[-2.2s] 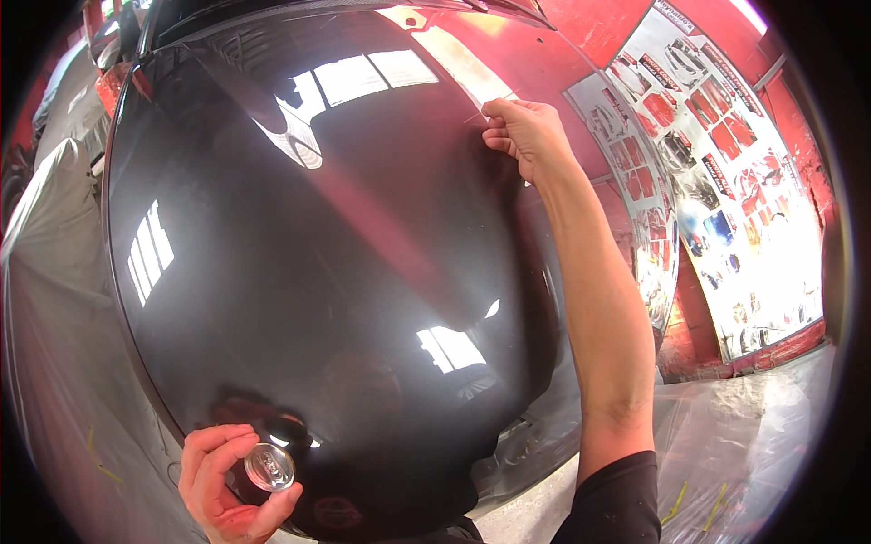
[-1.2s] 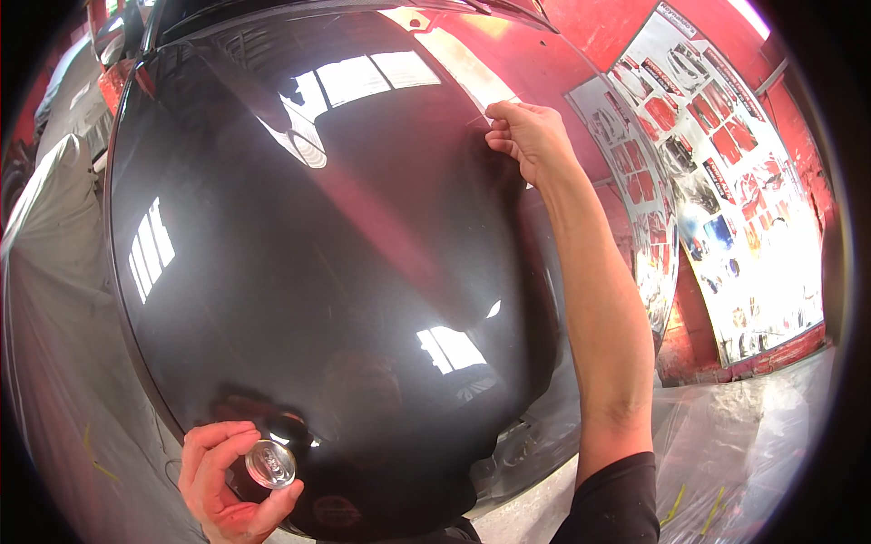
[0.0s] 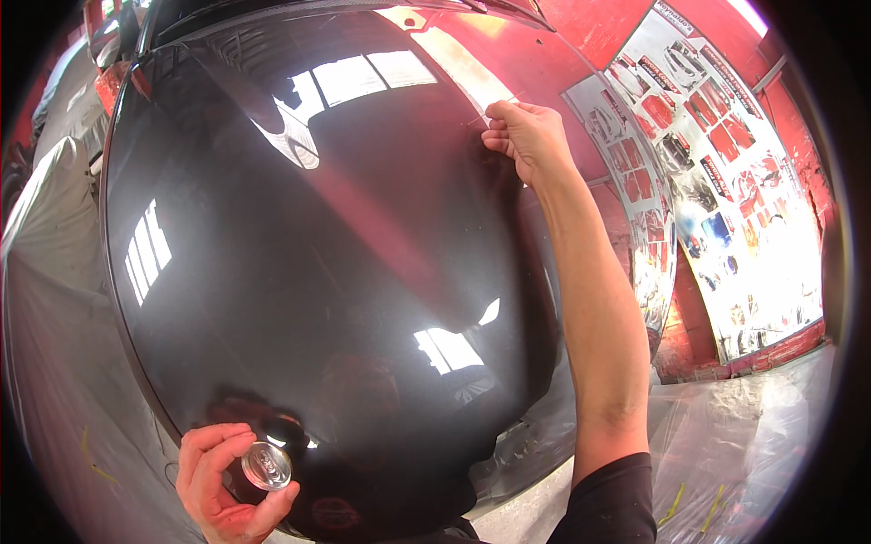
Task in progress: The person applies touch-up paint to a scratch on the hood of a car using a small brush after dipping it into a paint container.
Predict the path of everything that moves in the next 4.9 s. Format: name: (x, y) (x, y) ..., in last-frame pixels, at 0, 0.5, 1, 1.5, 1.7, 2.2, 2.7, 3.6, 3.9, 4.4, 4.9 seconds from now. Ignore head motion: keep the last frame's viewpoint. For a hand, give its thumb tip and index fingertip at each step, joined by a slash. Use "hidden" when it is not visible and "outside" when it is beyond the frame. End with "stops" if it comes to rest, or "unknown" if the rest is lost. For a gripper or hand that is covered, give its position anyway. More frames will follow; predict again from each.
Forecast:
small round silver paint container: (267, 466) (268, 466) (268, 466) (268, 467) (271, 464) (299, 455) (317, 441) (289, 443) (289, 446) (252, 446) (195, 443)
thin wooden touch-up stick: (490, 112) (490, 112) (489, 112) (508, 109) (540, 117) (390, 406) (357, 433) (342, 450) (341, 455) (376, 441) (456, 432)
left hand: (291, 491)/(246, 443) (292, 491)/(246, 443) (293, 490)/(245, 443) (291, 491)/(246, 444) (293, 490)/(247, 443) (320, 475)/(277, 433) (335, 465)/(294, 417) (312, 463)/(275, 421) (310, 466)/(274, 426) (280, 467)/(233, 422) (229, 461)/(173, 414)
right hand: (492, 108)/(492, 115) (491, 109)/(491, 115) (491, 108)/(491, 114) (506, 106)/(505, 113) (546, 116)/(539, 128) (410, 398)/(399, 398) (373, 435)/(363, 427) (358, 448)/(349, 440) (360, 454)/(356, 449) (383, 447)/(381, 446) (474, 417)/(465, 414)

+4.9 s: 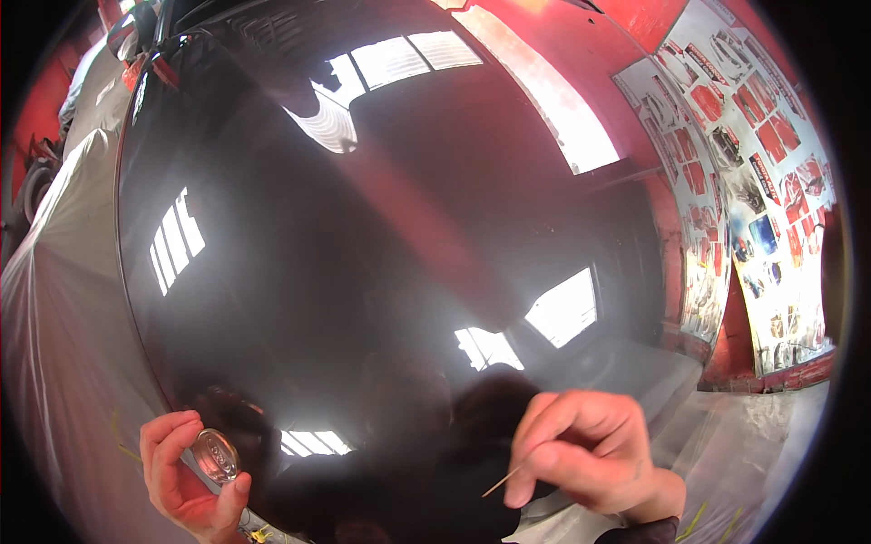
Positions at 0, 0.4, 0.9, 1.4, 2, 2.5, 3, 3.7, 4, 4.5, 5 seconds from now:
small round silver paint container: (215, 457) (225, 462) (257, 473) (253, 473) (254, 472) (254, 473) (254, 472) (246, 475) (283, 482) (343, 539) outside
thin wooden touch-up stick: (512, 473) (519, 103) (461, 73) (456, 72) (455, 72) (456, 71) (451, 74) (500, 80) (490, 374) outside outside
left hand: (251, 479)/(192, 425) (256, 483)/(202, 435) (279, 498)/(234, 452) (278, 499)/(231, 453) (277, 498)/(231, 452) (276, 498)/(231, 453) (276, 497)/(232, 451) (271, 497)/(225, 454) (308, 498)/(261, 462) outside/(317, 524) outside
right hand: (535, 456)/(525, 453) (543, 86)/(524, 108) (461, 68)/(465, 79) (458, 69)/(460, 79) (457, 69)/(458, 82) (457, 70)/(458, 81) (454, 72)/(456, 83) (512, 75)/(508, 91) (504, 363)/(504, 373) outside outside

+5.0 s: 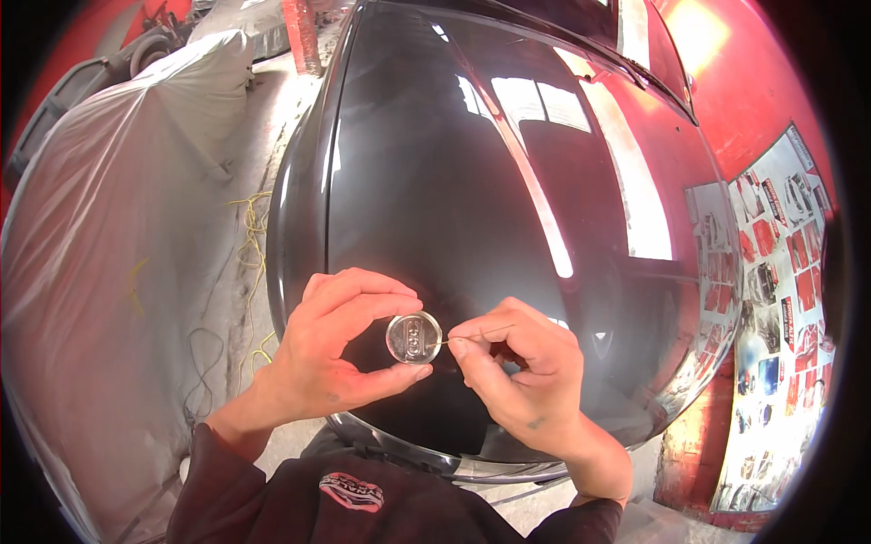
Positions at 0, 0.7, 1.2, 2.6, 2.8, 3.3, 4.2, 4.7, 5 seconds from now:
small round silver paint container: (414, 337) (241, 354) (193, 310) (310, 181) (294, 182) (274, 188) (283, 180) (288, 175) (288, 173)
thin wooden touch-up stick: (465, 336) (373, 423) (334, 427) hidden (579, 184) (592, 154) (591, 127) (590, 127) (593, 112)
left hand: (414, 363)/(418, 307) (251, 374)/(242, 330) (191, 330)/(193, 294) (306, 203)/(321, 163) (290, 204)/(308, 165) (271, 209)/(283, 171) (282, 195)/(295, 164) (286, 189)/(299, 160) (286, 185)/(298, 156)
right hand: (470, 340)/(468, 337) (376, 418)/(370, 415) (340, 435)/(337, 433) (568, 258)/(555, 260) (595, 185)/(582, 189) (592, 153)/(587, 158) (593, 125)/(590, 131) (592, 124)/(590, 131) (596, 109)/(593, 115)

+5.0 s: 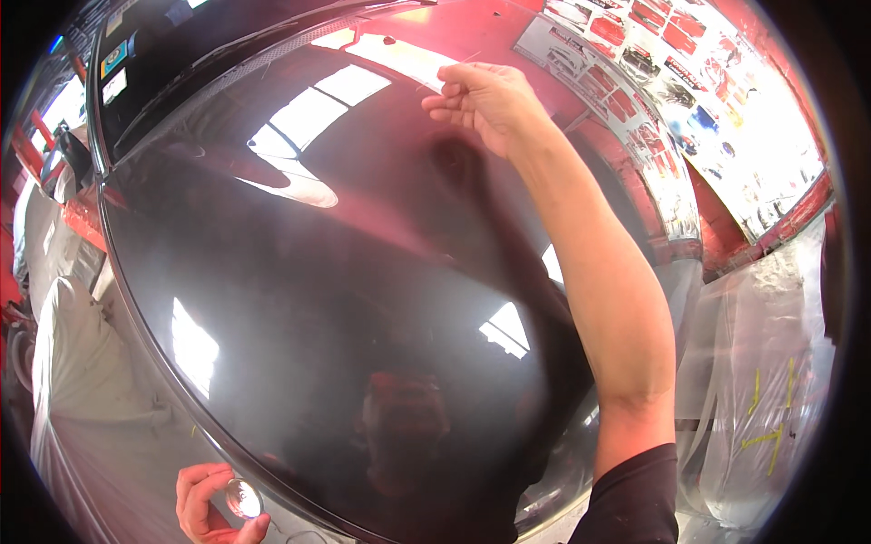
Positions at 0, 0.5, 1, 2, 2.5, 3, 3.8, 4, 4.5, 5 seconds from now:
thin wooden touch-up stick: (444, 75) (461, 102) (455, 98) (413, 115) (412, 115) (419, 111) (429, 105) stops
left hand: (255, 506)/(226, 477) (258, 508)/(223, 476) (261, 502)/(232, 475) (277, 523)/(233, 486) stops
right hand: (445, 68)/(444, 78) (464, 92)/(464, 100) (457, 93)/(459, 102) (412, 111)/(420, 123) (413, 111)/(420, 123) unknown

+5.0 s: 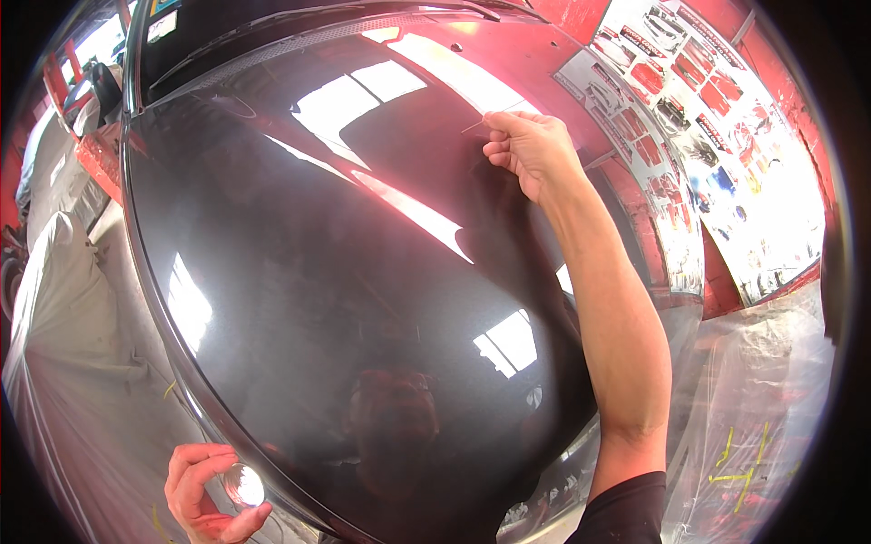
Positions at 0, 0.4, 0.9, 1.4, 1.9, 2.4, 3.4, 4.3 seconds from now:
small round silver paint container: (244, 486) (244, 485) (243, 486) (245, 488) (265, 485) (287, 485) (246, 482) (239, 483)
thin wooden touch-up stick: (487, 120) (487, 121) (486, 121) (510, 110) (337, 422) (304, 483) (281, 516) (573, 129)
left hand: (266, 510)/(225, 463) (267, 509)/(225, 463) (266, 510)/(226, 463) (265, 514)/(226, 467) (287, 502)/(244, 462) (309, 507)/(265, 465) (273, 503)/(232, 460) (265, 512)/(218, 457)

